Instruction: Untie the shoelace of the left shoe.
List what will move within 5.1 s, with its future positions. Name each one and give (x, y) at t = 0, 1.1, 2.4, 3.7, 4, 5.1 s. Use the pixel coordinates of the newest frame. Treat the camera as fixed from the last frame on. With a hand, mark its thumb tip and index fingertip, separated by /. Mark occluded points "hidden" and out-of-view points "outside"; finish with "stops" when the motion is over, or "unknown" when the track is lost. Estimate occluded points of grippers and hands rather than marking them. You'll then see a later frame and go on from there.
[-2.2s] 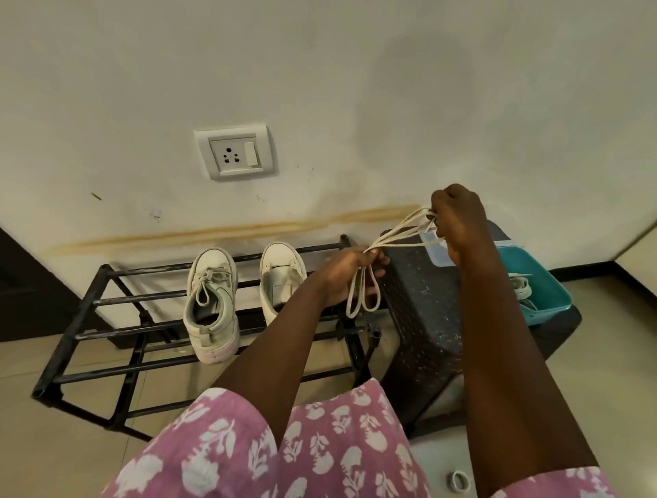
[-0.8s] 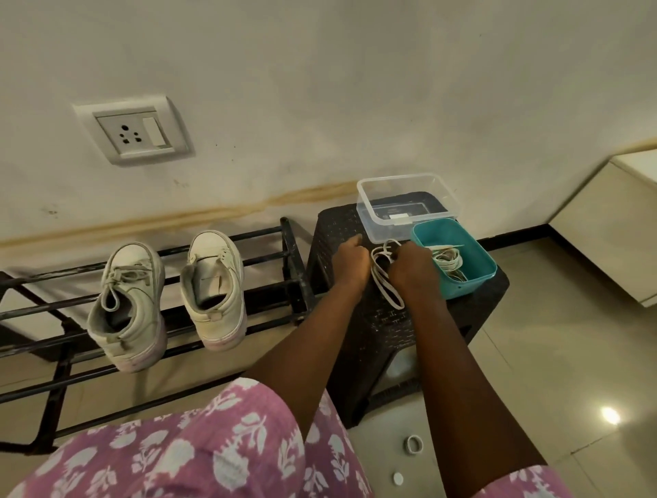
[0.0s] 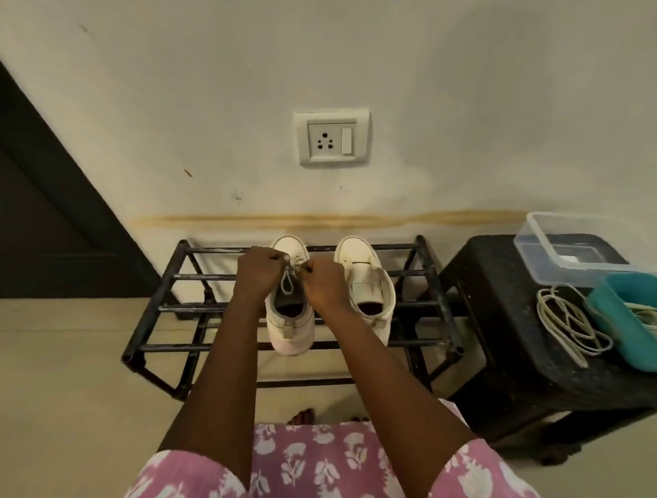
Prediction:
white sneaker lace: (288, 273) (295, 234) (284, 267) (286, 266) (285, 268) (252, 276)
left hand: (284, 255)/(284, 258) (252, 214)/(268, 230) (259, 259)/(248, 272) (281, 262)/(282, 265) (271, 249)/(283, 268) (197, 255)/(206, 255)
right hand: (303, 267)/(300, 274) (318, 210)/(314, 199) (293, 266)/(296, 272) (290, 266)/(292, 272) (297, 265)/(300, 277) (293, 265)/(289, 271)

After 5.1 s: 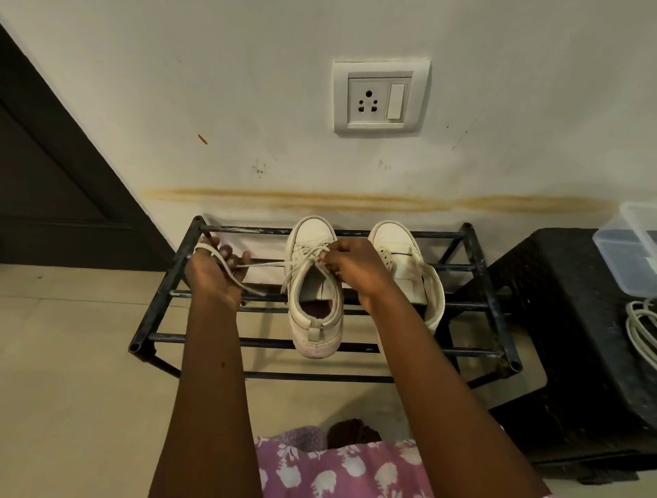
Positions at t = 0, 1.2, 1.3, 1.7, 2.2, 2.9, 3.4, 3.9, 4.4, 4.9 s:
white sneaker lace: (273, 263) (310, 256) (310, 256) (315, 254) (306, 254) (309, 251) (317, 250) (306, 255) (315, 253) (314, 251)
left hand: (210, 236)/(221, 237) (309, 258)/(302, 271) (305, 258)/(298, 281) (296, 257)/(291, 282) (301, 269)/(308, 272) (299, 266)/(310, 265) stops
right hand: (321, 254)/(316, 260) (316, 267)/(312, 240) (317, 264)/(313, 243) (324, 254)/(319, 247) (312, 255)/(314, 254) (314, 252)/(314, 239) (340, 232)/(344, 228) (310, 257)/(311, 245) (334, 239)/(338, 234) (323, 247)/(328, 228)

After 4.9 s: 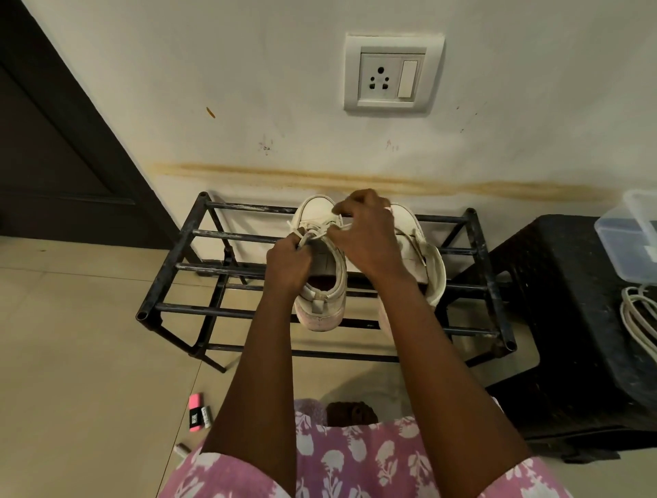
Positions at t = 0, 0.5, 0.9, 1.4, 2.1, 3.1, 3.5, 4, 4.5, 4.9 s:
white sneaker lace: (320, 228) (317, 229) (348, 232) (328, 229) (320, 230) (301, 224) (324, 230) (325, 227) (296, 228) (290, 242)
left hand: (303, 242)/(312, 245) (305, 238)/(303, 224) (316, 234)/(322, 221) (311, 228)/(316, 222) (301, 238)/(307, 223) (269, 210)/(268, 207) (325, 232)/(330, 218) (324, 230)/(321, 229) (252, 211)/(248, 211) (232, 231)/(226, 231)
right hand: (329, 223)/(334, 206) (330, 224)/(329, 226) (367, 217)/(366, 214) (326, 236)/(335, 235) (340, 237)/(345, 239) stops

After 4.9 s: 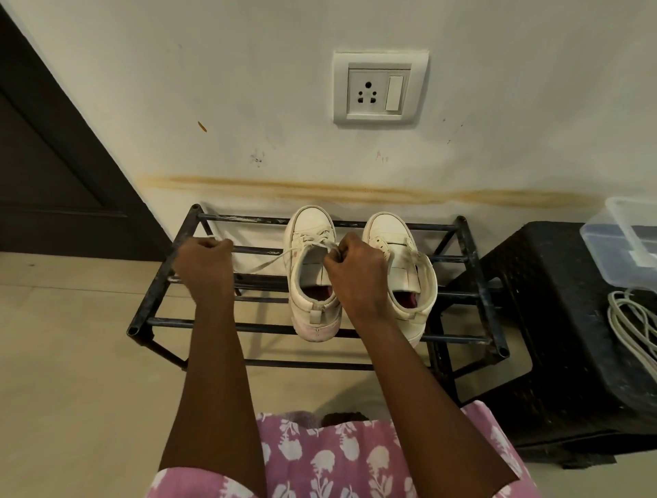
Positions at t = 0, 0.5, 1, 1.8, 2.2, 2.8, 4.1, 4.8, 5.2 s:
white sneaker lace: (282, 253) (323, 238) (324, 238) (321, 238) (309, 237) (325, 242) (325, 240) (302, 241) (281, 257)
left hand: (224, 243)/(219, 244) (317, 236)/(316, 230) (315, 238)/(310, 236) (317, 236)/(313, 233) (287, 221)/(295, 220) (322, 238)/(321, 234) (326, 234)/(322, 235) (278, 226)/(285, 231) (251, 230)/(252, 231)

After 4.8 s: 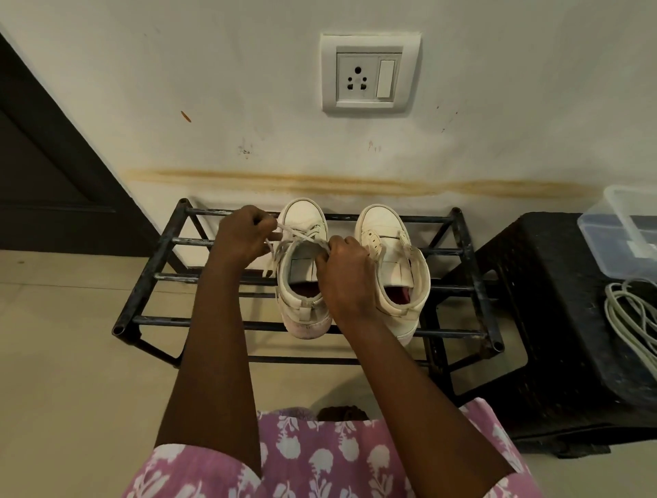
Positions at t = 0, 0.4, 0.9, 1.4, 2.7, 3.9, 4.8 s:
white sneaker lace: (292, 235) (271, 252) (296, 233) (310, 230) stops
left hand: (267, 220)/(273, 226) (239, 225)/(240, 226) (301, 247)/(285, 258) (296, 241)/(291, 261) (284, 253)/(287, 246) (283, 259)/(285, 256) (280, 253)/(284, 250)
right hand: (323, 244)/(329, 238) (321, 240)/(326, 234) (311, 230)/(306, 225) (324, 229)/(326, 221) (329, 215)/(330, 199) (345, 215)/(347, 202) (354, 218)/(347, 221)

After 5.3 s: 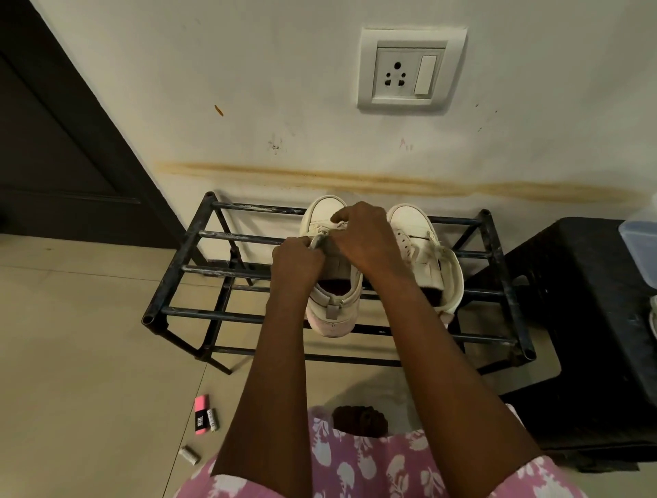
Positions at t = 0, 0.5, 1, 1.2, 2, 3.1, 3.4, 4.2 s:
white sneaker lace: (322, 229) (318, 229) (341, 229) (333, 231) (338, 227) (328, 230) (348, 224) (320, 232)
right hand: (334, 229)/(333, 216) (335, 225)/(330, 224) (368, 225)/(367, 223) (344, 220)/(349, 207) (369, 203)/(372, 207) (352, 218)/(341, 218) (396, 206)/(379, 205) (334, 228)/(330, 225)

